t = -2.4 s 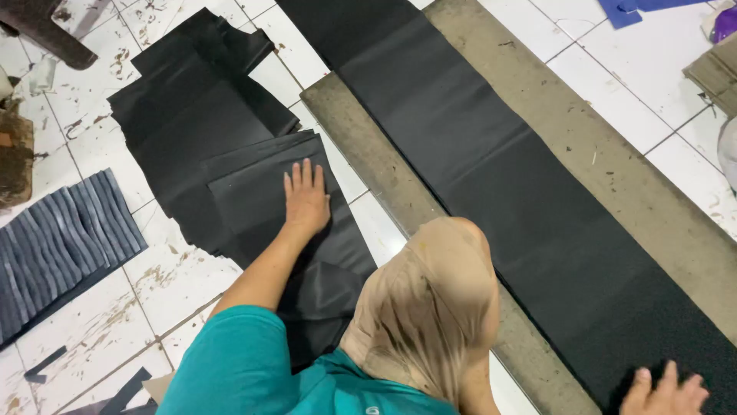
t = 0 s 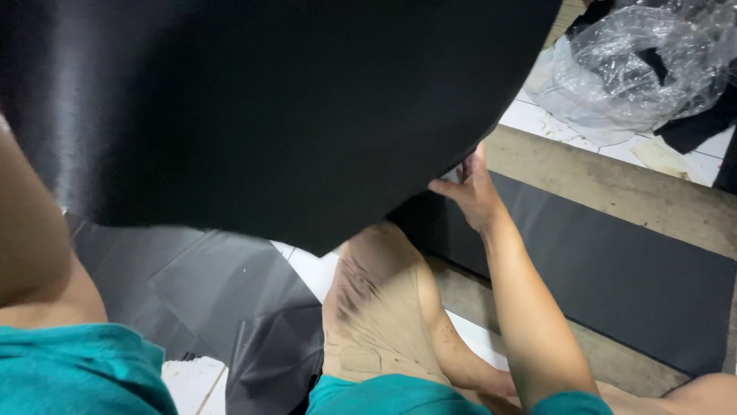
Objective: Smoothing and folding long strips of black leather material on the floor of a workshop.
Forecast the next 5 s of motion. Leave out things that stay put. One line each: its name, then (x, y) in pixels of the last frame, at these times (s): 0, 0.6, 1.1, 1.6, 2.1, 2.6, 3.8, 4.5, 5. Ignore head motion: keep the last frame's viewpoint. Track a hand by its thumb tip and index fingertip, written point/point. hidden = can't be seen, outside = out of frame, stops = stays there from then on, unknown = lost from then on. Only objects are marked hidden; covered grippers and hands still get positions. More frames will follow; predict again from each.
long black leather sheet: (288, 115) (317, 114) (411, 188) (430, 200) (420, 199) (379, 177) (393, 182) (416, 191) (428, 200)
right hand: (411, 189)/(464, 116) (497, 221)/(501, 219) (605, 279)/(612, 296) (573, 270)/(566, 259) (561, 275)/(560, 282) (624, 304)/(619, 312) (634, 322)/(638, 340) (696, 347)/(694, 361) (709, 347)/(711, 355)

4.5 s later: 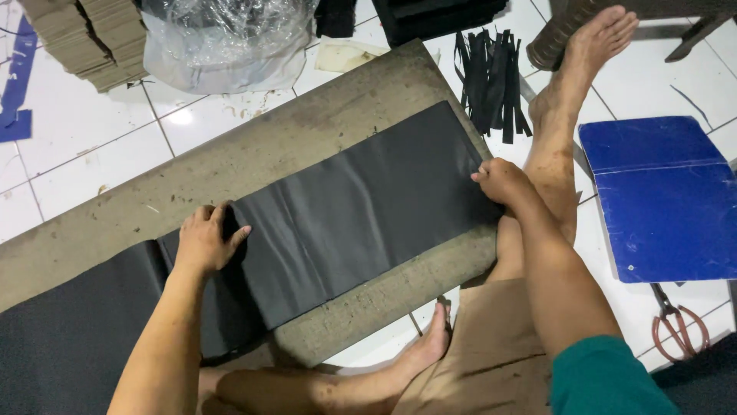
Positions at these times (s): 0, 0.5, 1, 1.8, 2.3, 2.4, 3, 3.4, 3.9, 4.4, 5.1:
long black leather sheet: (184, 297) (205, 291) (201, 291) (204, 286) (197, 278) (189, 282) (215, 276) (188, 301) (195, 292) (193, 292) (169, 299)
left hand: (248, 231)/(224, 204) (242, 237)/(223, 206) (328, 247)/(319, 208) (315, 238)/(297, 204) (307, 214)/(281, 176) (311, 218)/(283, 177) (238, 291)/(200, 257) (181, 318)/(144, 292) (204, 323)/(178, 282) (203, 326)/(166, 283) (120, 368)/(93, 365)
right hand: (478, 175)/(486, 185) (482, 170)/(489, 172) (482, 170)/(488, 175) (431, 249)/(416, 204) (427, 254)/(404, 222) (425, 255)/(410, 213) (480, 168)/(481, 159) (484, 166)/(479, 156) (486, 168)/(481, 154) (378, 213)/(377, 177) (372, 204)/(365, 178)

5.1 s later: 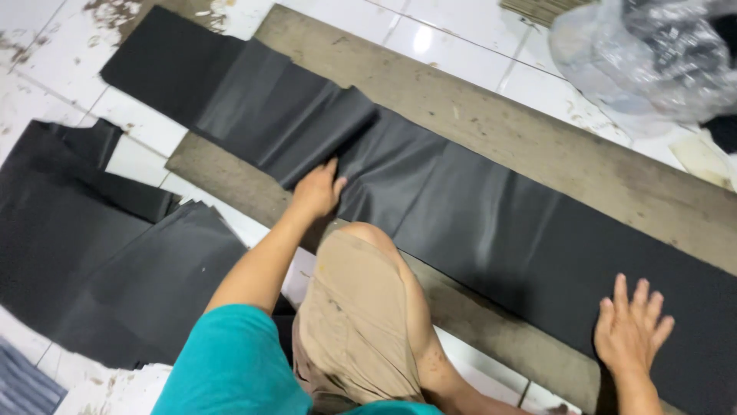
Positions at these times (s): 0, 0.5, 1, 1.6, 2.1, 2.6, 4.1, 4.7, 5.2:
long black leather sheet: (403, 179) (385, 171) (387, 176) (389, 181) (392, 182) (395, 185) (430, 189) stops
left hand: (341, 180)/(332, 160) (264, 146)/(244, 135) (184, 98)/(176, 96) (211, 120)/(195, 118) (193, 126)/(171, 120) (194, 119)/(174, 121) (383, 162)/(382, 131) (386, 159)/(384, 130) (381, 174)/(376, 144)
right hand: (605, 303)/(622, 280) (439, 221)/(450, 196) (437, 228)/(452, 198) (434, 228)/(449, 200) (433, 229)/(448, 200) (436, 230)/(451, 202) (434, 229)/(444, 202) (518, 226)/(545, 206) (548, 244)/(581, 226)

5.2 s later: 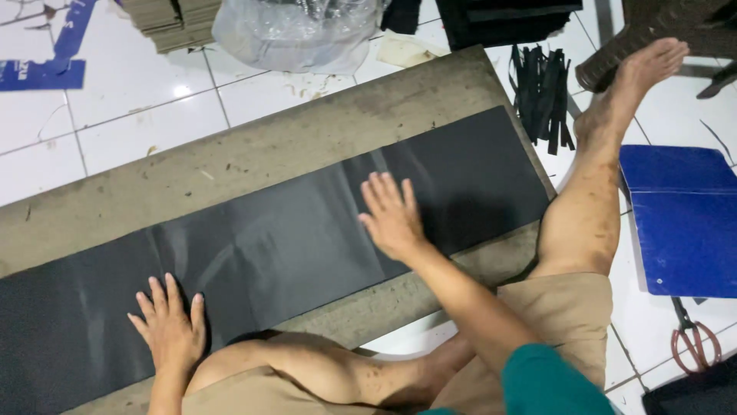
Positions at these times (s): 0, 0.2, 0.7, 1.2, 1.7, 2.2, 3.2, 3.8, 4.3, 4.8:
left hand: (196, 299)/(164, 279) (195, 298)/(163, 277) (197, 299)/(167, 277) (180, 310)/(162, 277) (179, 305)/(158, 277) (192, 306)/(175, 278) (211, 297)/(191, 266) (217, 296)/(195, 266) (131, 318)/(95, 310) (34, 362)/outside
right hand: (367, 213)/(372, 180) (382, 203)/(394, 170) (492, 179)/(509, 159) (479, 172)/(484, 147) (522, 168)/(540, 149) (507, 179)/(526, 157) (462, 257)/(447, 213) (344, 255)/(336, 219) (358, 248)/(350, 213) (369, 242)/(361, 206)

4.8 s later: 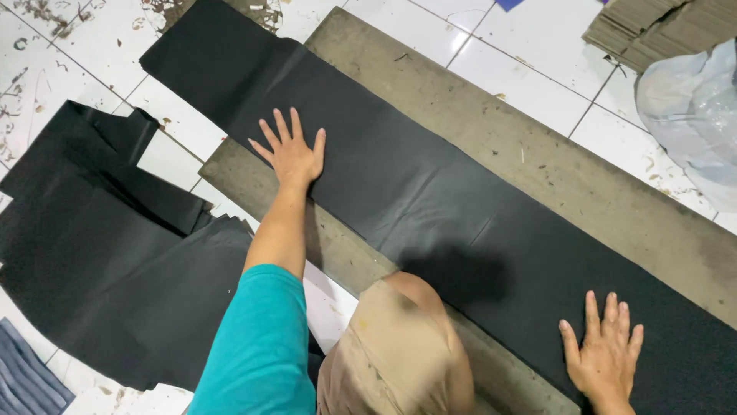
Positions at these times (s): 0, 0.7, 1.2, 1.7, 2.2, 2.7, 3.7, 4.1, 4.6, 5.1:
left hand: (320, 133)/(290, 113) (245, 99)/(218, 93) (261, 101)/(235, 89) (271, 97)/(245, 83) (277, 144)/(241, 139) (375, 178)/(360, 146) (417, 212)/(412, 174) (401, 219)/(397, 179) (407, 224)/(401, 183) (372, 263)/(375, 248)
right hand: (565, 328)/(595, 299) (569, 329)/(598, 301) (570, 331)/(598, 302) (568, 331)/(597, 301) (567, 331)/(597, 303) (560, 319)/(591, 289) outside outside (696, 405)/outside (488, 331)/(497, 303)

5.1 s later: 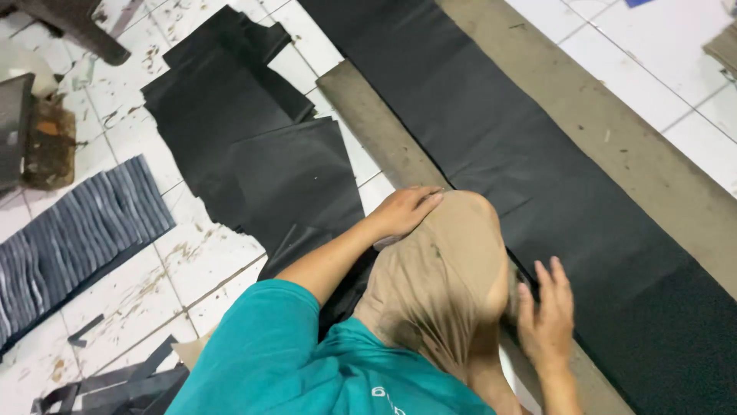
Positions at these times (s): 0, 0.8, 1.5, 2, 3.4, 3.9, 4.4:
shorter folded black leather sheet: (299, 207) (307, 217) (642, 207) (693, 291) (721, 306) outside (643, 282)
left hand: (433, 198)/(436, 192) (291, 156)/(284, 145) (591, 261)/(592, 266) (650, 342)/(646, 333) (626, 348)/(636, 327) (590, 70)/(609, 39) (466, 97)/(461, 88)
right hand: (524, 291)/(541, 268) (422, 272)/(428, 245) (560, 284)/(599, 256) (632, 336)/(635, 313) (622, 330)/(619, 311) outside outside

